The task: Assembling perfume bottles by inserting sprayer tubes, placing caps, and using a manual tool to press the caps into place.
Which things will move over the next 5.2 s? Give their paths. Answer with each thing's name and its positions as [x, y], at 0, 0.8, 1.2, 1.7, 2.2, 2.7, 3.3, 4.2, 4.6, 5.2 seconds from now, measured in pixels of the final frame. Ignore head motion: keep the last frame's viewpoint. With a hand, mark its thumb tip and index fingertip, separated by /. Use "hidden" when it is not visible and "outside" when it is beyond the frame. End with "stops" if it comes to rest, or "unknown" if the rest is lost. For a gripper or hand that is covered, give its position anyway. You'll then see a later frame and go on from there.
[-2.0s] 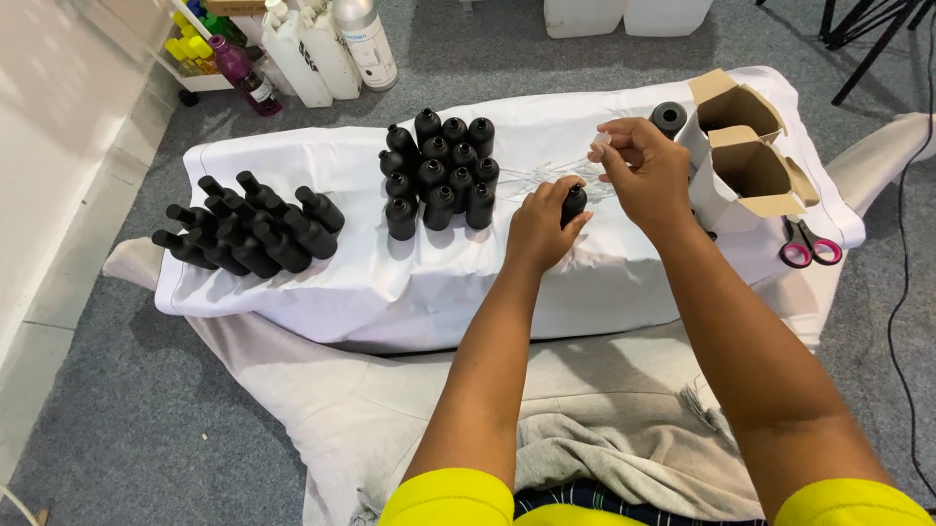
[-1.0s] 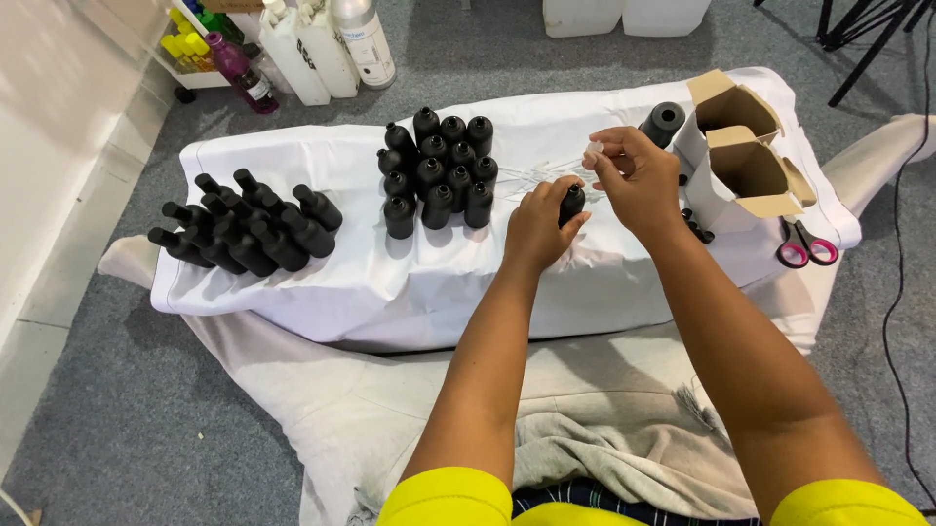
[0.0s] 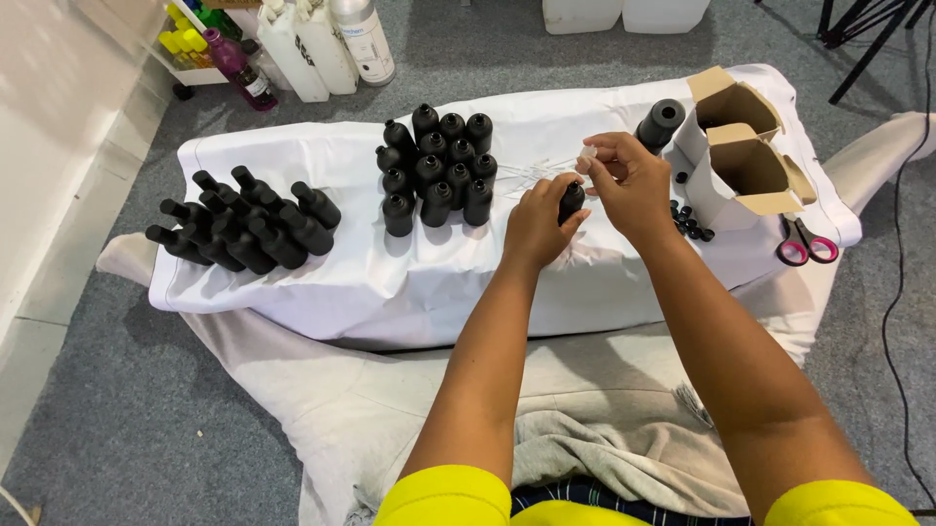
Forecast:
white sprayer pump with clear tube: [585, 159] [583, 168] [582, 169] [588, 164] [594, 164] [587, 165] [579, 168] [575, 173] [571, 177] [571, 180]
right hand: [588, 159]/[586, 142] [584, 167]/[583, 153] [582, 170]/[583, 155] [590, 162]/[592, 148] [595, 162]/[594, 146] [586, 165]/[586, 149] [580, 168]/[578, 154] [584, 166]/[575, 161] stops

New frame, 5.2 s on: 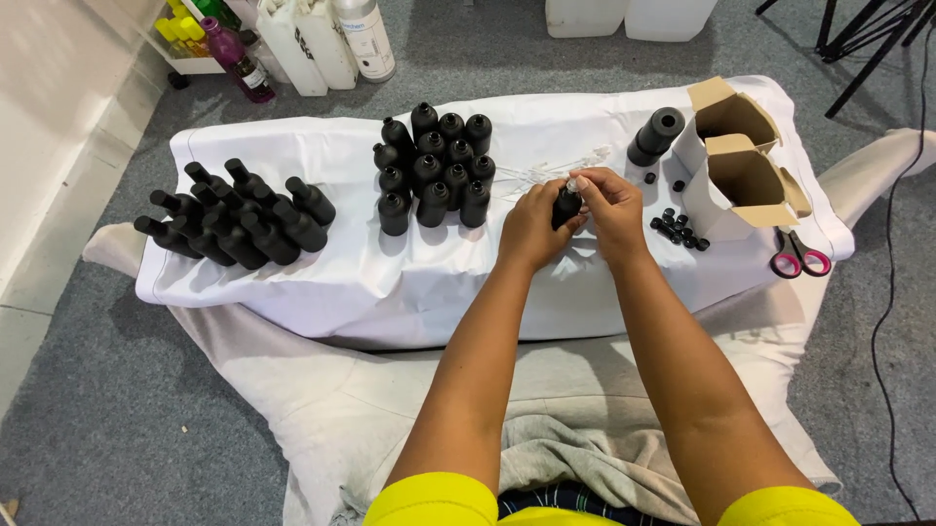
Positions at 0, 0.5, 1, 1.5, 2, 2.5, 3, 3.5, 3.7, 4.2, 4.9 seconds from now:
right hand: [577, 179]/[573, 173] [578, 179]/[572, 174] [584, 175]/[576, 170] [581, 180]/[574, 176] [577, 178]/[568, 178] [574, 179]/[567, 179] [569, 185]/[566, 186] [571, 186]/[568, 185] [572, 189]/[573, 186] [570, 191]/[576, 192] [593, 184]/[582, 189]

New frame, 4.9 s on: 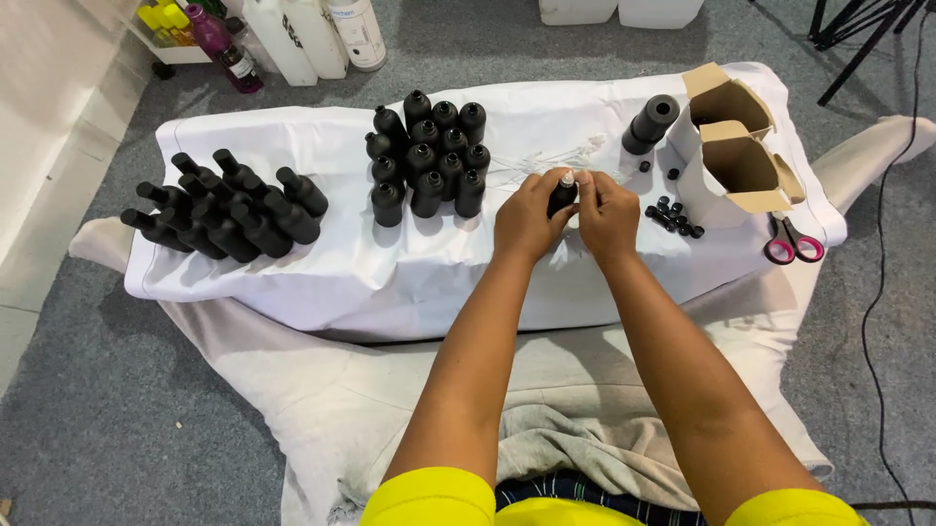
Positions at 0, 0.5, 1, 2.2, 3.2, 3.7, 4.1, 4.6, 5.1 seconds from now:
left hand: [572, 212]/[567, 175] [572, 212]/[562, 181] [574, 215]/[562, 181] [567, 211]/[561, 176] [576, 208]/[566, 156] [574, 211]/[569, 161] [574, 209]/[568, 169] stops
right hand: [585, 175]/[574, 180] [570, 180]/[561, 166] [568, 183]/[565, 173] [567, 183]/[564, 170] [563, 181]/[563, 170] [567, 184]/[570, 174] [569, 184]/[573, 181] [580, 178]/[571, 185] [607, 149]/[600, 157]

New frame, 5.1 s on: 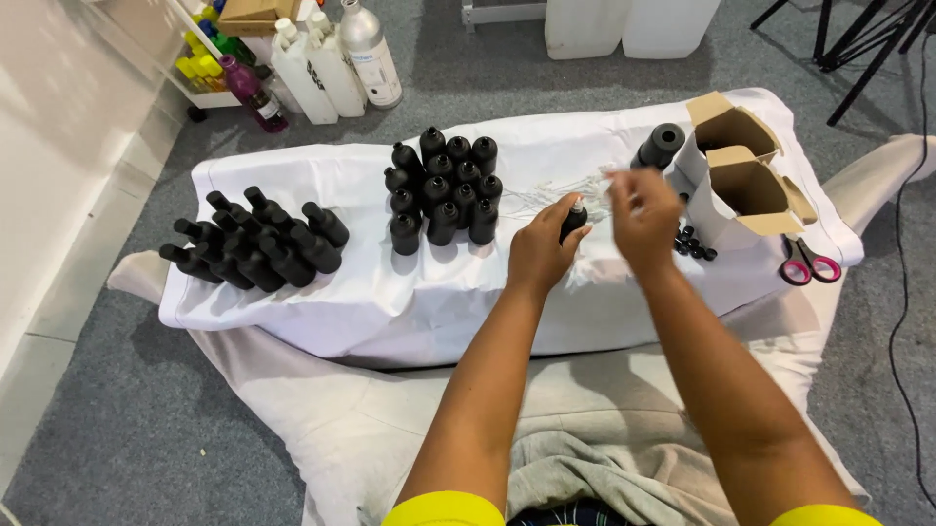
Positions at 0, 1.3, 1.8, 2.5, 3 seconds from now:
right hand: [617, 175]/[611, 183] [698, 171]/[702, 169] [701, 160]/[697, 159] [699, 163]/[705, 161] [698, 169]/[697, 161]

